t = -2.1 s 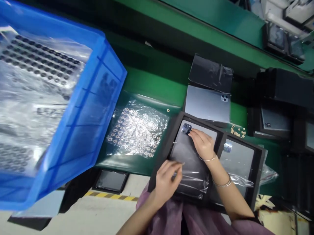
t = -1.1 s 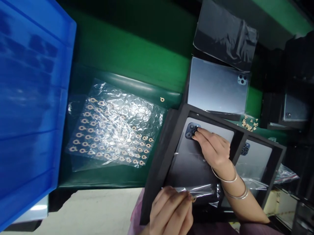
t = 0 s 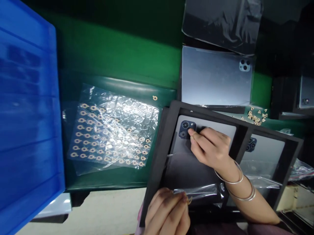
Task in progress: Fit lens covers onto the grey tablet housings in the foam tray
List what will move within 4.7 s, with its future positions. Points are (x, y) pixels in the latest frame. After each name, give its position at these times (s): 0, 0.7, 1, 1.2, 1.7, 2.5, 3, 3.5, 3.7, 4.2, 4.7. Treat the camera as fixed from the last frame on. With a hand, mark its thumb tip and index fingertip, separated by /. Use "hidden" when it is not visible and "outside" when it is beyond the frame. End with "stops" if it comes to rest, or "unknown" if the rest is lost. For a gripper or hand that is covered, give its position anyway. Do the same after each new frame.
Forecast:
small black lens cover: hidden hidden hidden hidden hidden hidden hidden outside outside (182, 138) (182, 137)
beige ring-shaped adhesive backing: (189, 200) (178, 212) hidden hidden hidden hidden hidden hidden hidden hidden hidden
beige ring-shaped adhesive backing: hidden hidden hidden hidden hidden hidden hidden outside (181, 228) (177, 203) (178, 204)
left hand: (180, 202)/(186, 203) (165, 203)/(172, 200) (146, 145)/(148, 142) (149, 144)/(150, 141) (151, 140)/(151, 139) unknown
right hand: (192, 139)/(188, 135) (190, 221)/(188, 224) (292, 127)/(284, 121) (289, 130)/(285, 121) (271, 165)/(257, 150) unknown

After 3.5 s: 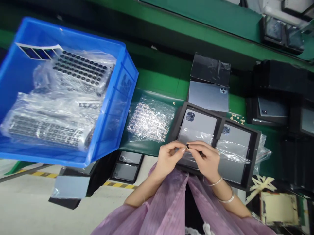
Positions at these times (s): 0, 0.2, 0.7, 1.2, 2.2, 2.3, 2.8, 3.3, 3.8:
small black lens cover: (188, 146) (188, 137) (186, 119) (186, 119) (186, 119) (186, 118) hidden hidden hidden
beige ring-shaped adhesive backing: (186, 147) (184, 141) (182, 143) (183, 144) hidden hidden (185, 140) hidden hidden
left hand: (185, 149)/(186, 151) (181, 144)/(183, 145) (180, 146)/(183, 143) (180, 147)/(183, 144) unknown
right hand: (189, 150)/(187, 150) (190, 139)/(189, 139) (188, 123)/(185, 119) (188, 123)/(184, 118) (188, 121)/(188, 122) (188, 121)/(187, 121) (189, 122)/(185, 120) (229, 135)/(225, 136) (249, 129)/(245, 127)

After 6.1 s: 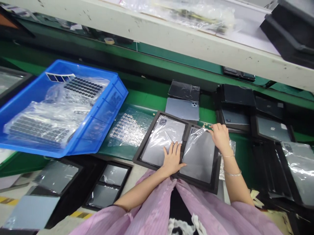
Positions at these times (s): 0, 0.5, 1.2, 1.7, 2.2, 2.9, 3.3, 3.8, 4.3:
black foam tray with two grey tablet housings: (182, 150) (182, 150) (182, 150) (177, 136) (189, 96) (186, 100) stops
clear protective film: (163, 140) (163, 140) (165, 143) (163, 117) hidden hidden hidden hidden hidden
clear protective film: (200, 145) (200, 149) (198, 155) (189, 148) hidden hidden hidden hidden hidden
left hand: (186, 164)/(181, 145) (195, 161)/(197, 150) (148, 143)/(142, 144) (145, 107)/(148, 105) unknown
right hand: (210, 131)/(212, 130) (209, 135)/(208, 133) (213, 161)/(215, 167) (202, 158)/(204, 157) (183, 111)/(185, 116) (202, 145)/(201, 140) (200, 140)/(202, 135) (203, 139)/(205, 137) (209, 142)/(207, 136)

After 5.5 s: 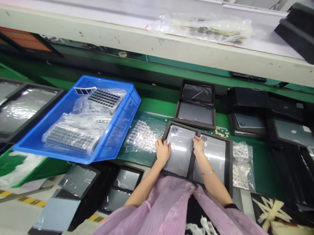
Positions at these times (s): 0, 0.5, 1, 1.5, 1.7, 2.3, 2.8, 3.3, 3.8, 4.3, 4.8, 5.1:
left hand: (169, 144)/(166, 141) (171, 146)/(167, 141) (171, 131)/(169, 126) (175, 123)/(174, 124) (176, 129)/(176, 131) (166, 154)/(167, 150) (165, 152)/(167, 156) (166, 152)/(170, 153) (165, 147)/(167, 146) (166, 153)/(167, 145) (174, 157)/(176, 158) (198, 145)/(195, 144)

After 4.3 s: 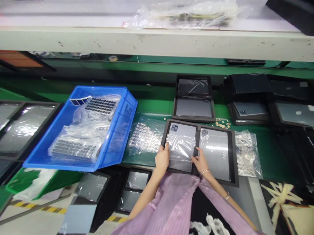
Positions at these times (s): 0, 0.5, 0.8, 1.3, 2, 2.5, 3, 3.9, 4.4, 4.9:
clear protective film: (215, 153) (215, 153) (213, 151) (215, 152) (218, 147) (218, 151) (226, 166) (218, 158) (215, 155) (215, 153)
left hand: (168, 151)/(168, 143) (176, 154)/(179, 155) (199, 139)/(196, 139) (204, 131)/(199, 132) (206, 125)/(208, 126) (208, 140)/(209, 140) (205, 172)/(205, 154) (205, 152)/(204, 149) (201, 157)/(201, 148) (213, 157)/(213, 151)
right hand: (191, 156)/(194, 149) (203, 157)/(200, 153) (223, 146)/(223, 139) (228, 135)/(227, 134) (234, 128)/(230, 131) (225, 145)/(222, 144) (254, 186)/(251, 188) (233, 161)/(229, 165) (230, 165)/(229, 159) (231, 166)/(227, 165)

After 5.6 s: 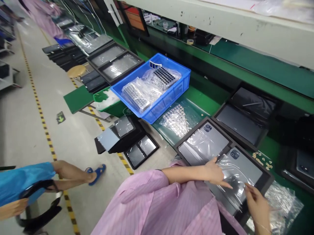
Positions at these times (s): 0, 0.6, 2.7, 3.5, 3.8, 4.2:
clear protective film: (235, 180) (228, 177) stops
left hand: (226, 186)/(218, 180) (176, 130)/(178, 130) (194, 133)/(198, 130) (194, 134)/(197, 132) (186, 122)/(186, 122) (187, 122)/(187, 119)
right hand: (244, 191)/(243, 187) (227, 165)/(226, 167) (240, 146)/(237, 150) (236, 152)/(235, 154) (237, 151)/(236, 154) (249, 158)/(245, 160)

